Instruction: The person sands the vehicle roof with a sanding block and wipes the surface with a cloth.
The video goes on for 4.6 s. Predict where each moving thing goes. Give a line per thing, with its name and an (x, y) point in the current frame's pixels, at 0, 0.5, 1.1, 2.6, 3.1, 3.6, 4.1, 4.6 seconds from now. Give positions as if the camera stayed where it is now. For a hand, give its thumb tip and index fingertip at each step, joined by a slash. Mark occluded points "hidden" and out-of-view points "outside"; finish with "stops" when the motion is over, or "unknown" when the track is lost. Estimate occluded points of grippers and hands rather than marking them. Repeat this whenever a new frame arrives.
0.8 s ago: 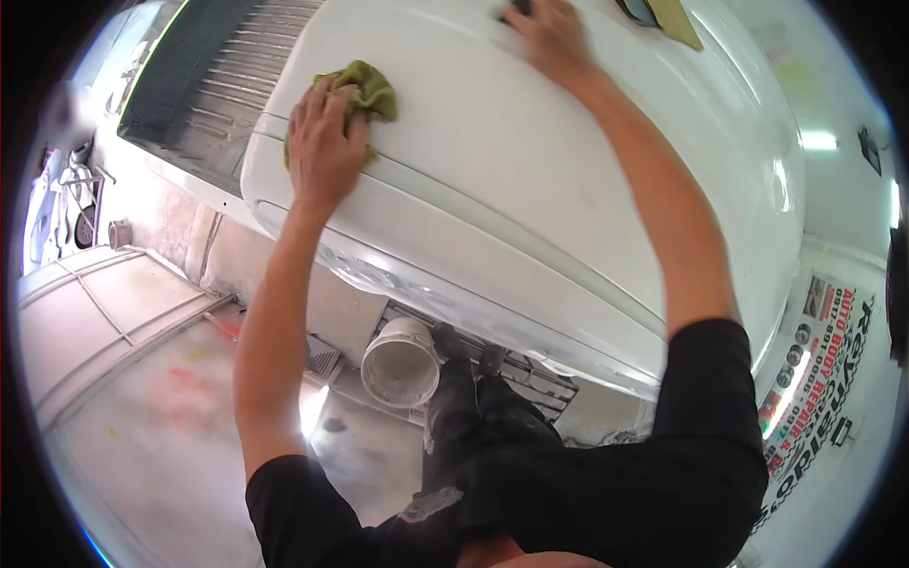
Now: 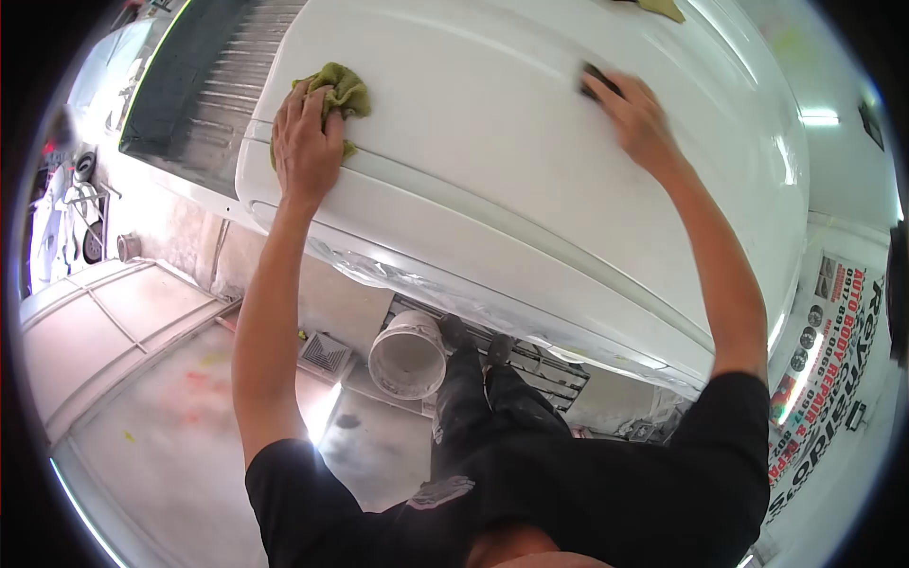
dark sanding block: (596, 82) (502, 45) (551, 54) (627, 119) (616, 110) (639, 130) (676, 164) (701, 173)
right hand: (599, 92)/(577, 71) (507, 47)/(483, 31) (542, 53)/(523, 37) (633, 125)/(613, 103) (617, 109)/(597, 93) (646, 133)/(627, 112) (684, 175)/(673, 152) (699, 185)/(696, 163)

